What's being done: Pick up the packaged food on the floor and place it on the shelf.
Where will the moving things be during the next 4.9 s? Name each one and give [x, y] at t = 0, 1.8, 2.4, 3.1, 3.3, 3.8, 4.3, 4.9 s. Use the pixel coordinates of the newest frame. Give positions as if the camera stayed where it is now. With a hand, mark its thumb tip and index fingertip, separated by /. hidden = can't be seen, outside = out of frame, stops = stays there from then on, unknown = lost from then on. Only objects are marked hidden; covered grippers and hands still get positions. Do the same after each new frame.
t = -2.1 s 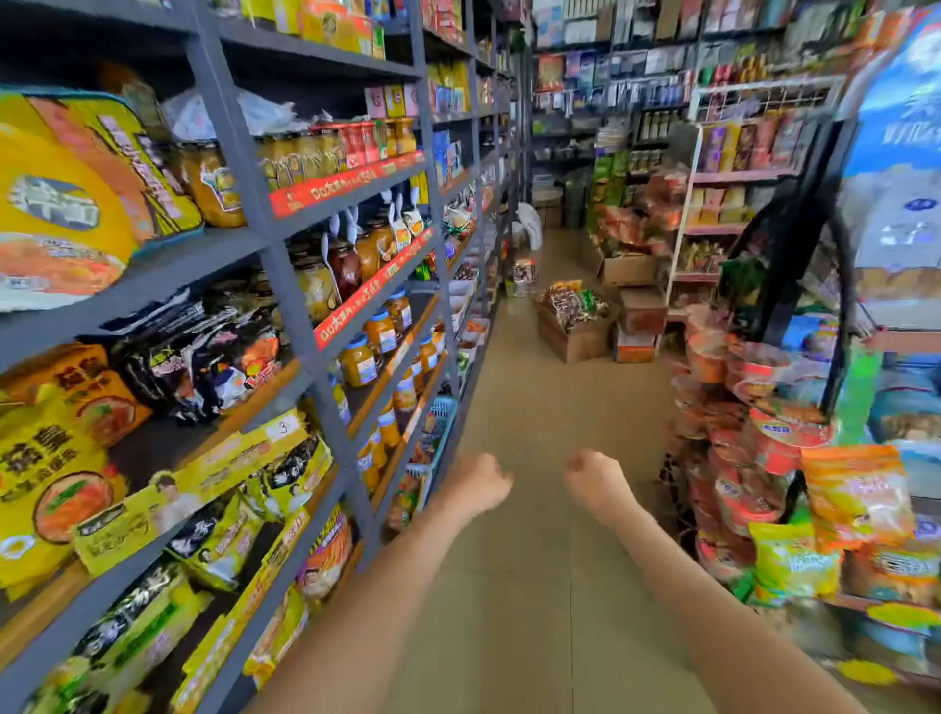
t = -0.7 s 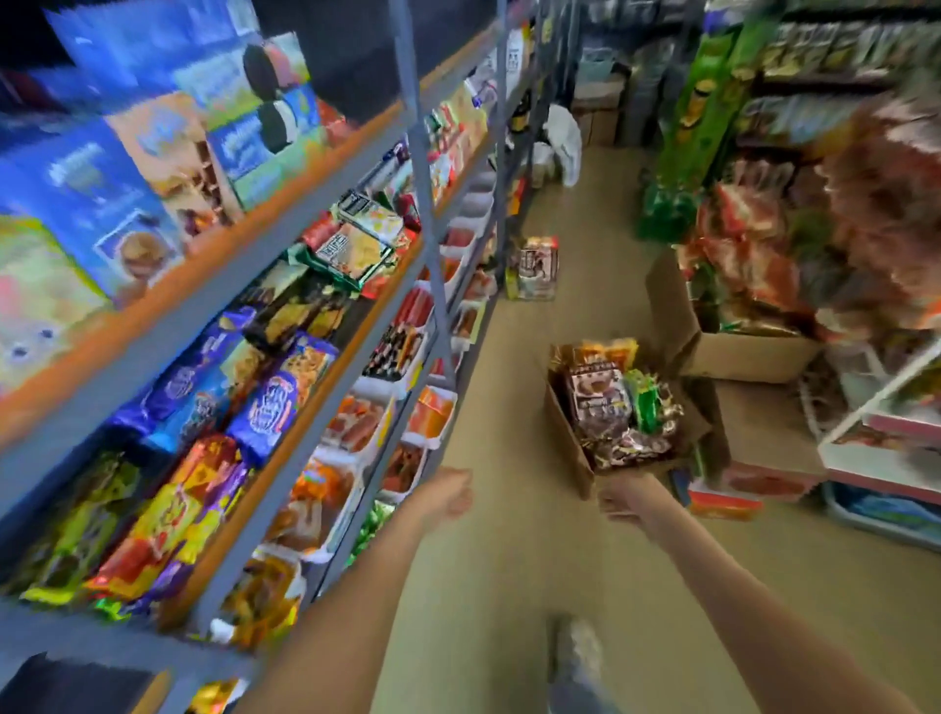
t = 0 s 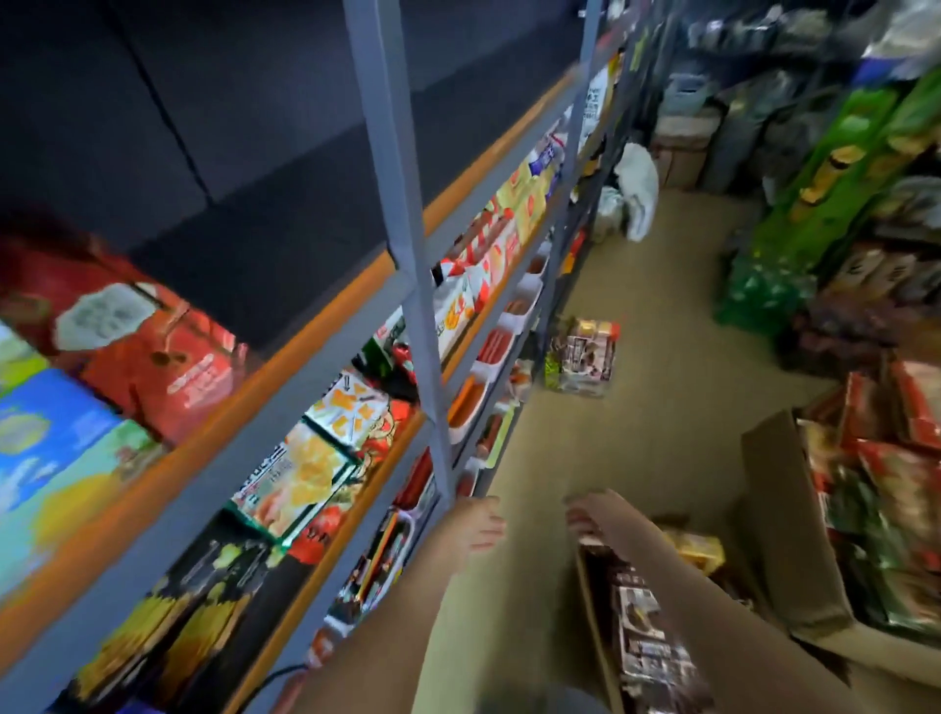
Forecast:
yellow bag of custard pies: [594, 328] [594, 328] [594, 328] [594, 328] [594, 328] [594, 328] [597, 317] [632, 197]
left hand: [502, 509]/[504, 516] [599, 284]/[599, 296] [616, 247]/[620, 246] [621, 206]/[627, 203] [634, 224]/[638, 216] [603, 302]/[591, 316] [603, 307]/[590, 322] [647, 192]/[630, 193]
right hand: [573, 511]/[571, 511] [654, 279]/[660, 275] [679, 222]/[683, 221] [644, 185]/[643, 189] [632, 196]/[629, 201] [603, 297]/[594, 298] [609, 305]/[598, 313] [645, 174]/[630, 181]

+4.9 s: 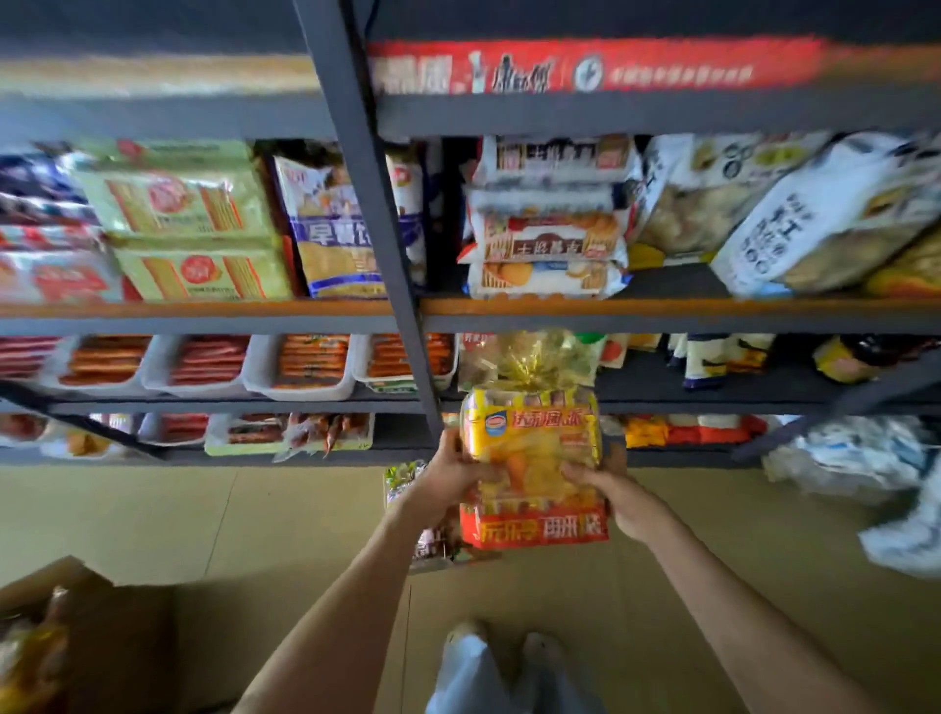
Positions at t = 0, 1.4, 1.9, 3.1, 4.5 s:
yellow bag of custard pies: [532, 464] outside outside outside outside
left hand: [499, 488]/[480, 448] outside outside outside outside
right hand: [550, 463]/[585, 442] outside outside outside outside

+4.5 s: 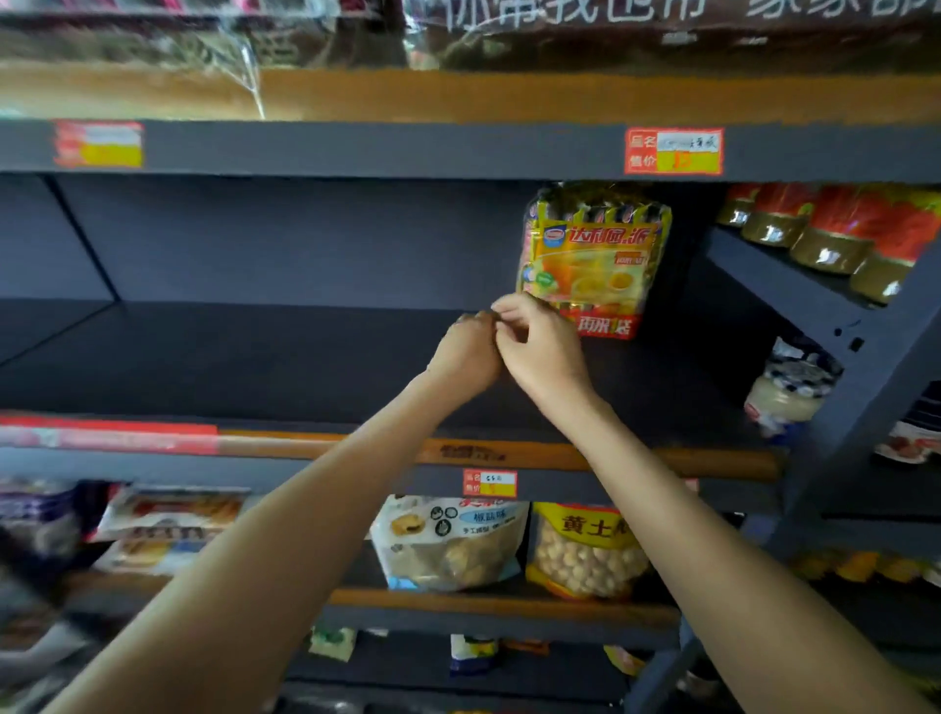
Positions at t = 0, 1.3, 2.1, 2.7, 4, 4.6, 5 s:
brown and white bag of chocolate pies: hidden outside outside outside outside [302, 326] [417, 289]
left hand: [497, 337]/[495, 316] outside outside outside outside [283, 300]/[232, 208] [406, 310]/[342, 219]
right hand: [505, 324]/[493, 307] outside outside outside outside/[36, 406] [316, 387]/[425, 294] [441, 342]/[522, 258]

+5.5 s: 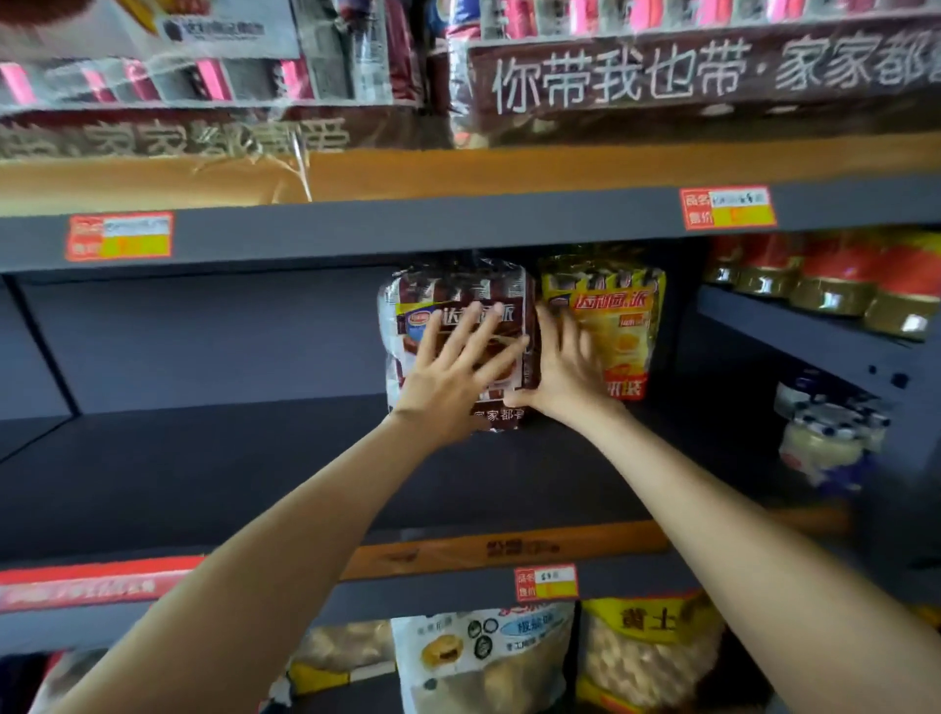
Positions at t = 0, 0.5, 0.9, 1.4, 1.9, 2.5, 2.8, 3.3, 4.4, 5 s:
brown and white bag of chocolate pies: [460, 346] [442, 337] [458, 335] [460, 327] [477, 331] stops
left hand: [480, 431]/[511, 331] [493, 410]/[504, 315] [459, 393]/[506, 330] [474, 387]/[477, 344] [211, 491]/[234, 475] outside outside outside unknown
right hand: [504, 398]/[543, 301] [560, 374]/[588, 280] [534, 370]/[527, 291] [498, 383]/[500, 372] [229, 472]/[212, 467] outside outside outside outside outside

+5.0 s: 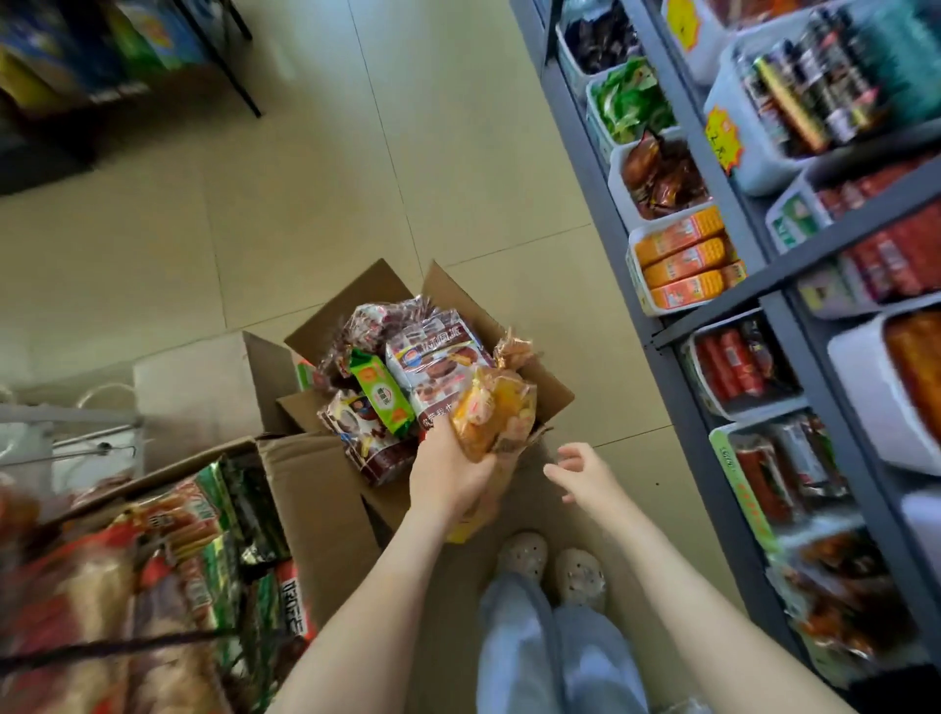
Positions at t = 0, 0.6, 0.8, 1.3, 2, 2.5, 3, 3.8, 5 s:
golden bag of soft bread: [488, 434] outside hidden hidden hidden hidden hidden hidden hidden
left hand: [499, 444]/[462, 409] outside/[865, 684] unknown
right hand: [545, 466]/[556, 453] outside unknown

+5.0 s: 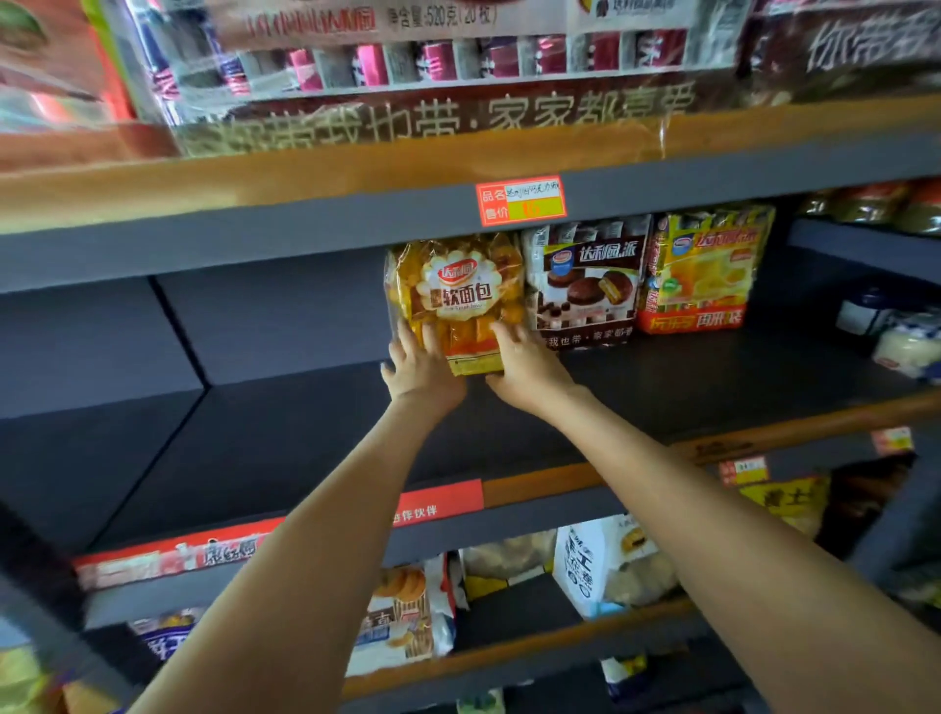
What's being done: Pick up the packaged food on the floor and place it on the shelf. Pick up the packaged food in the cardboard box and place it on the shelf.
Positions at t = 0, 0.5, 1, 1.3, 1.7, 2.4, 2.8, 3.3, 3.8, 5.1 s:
left hand: [462, 372]/[423, 323] [407, 452]/[419, 456] outside unknown
right hand: [488, 372]/[490, 325] [434, 455]/[418, 446] outside outside outside outside outside outside outside outside

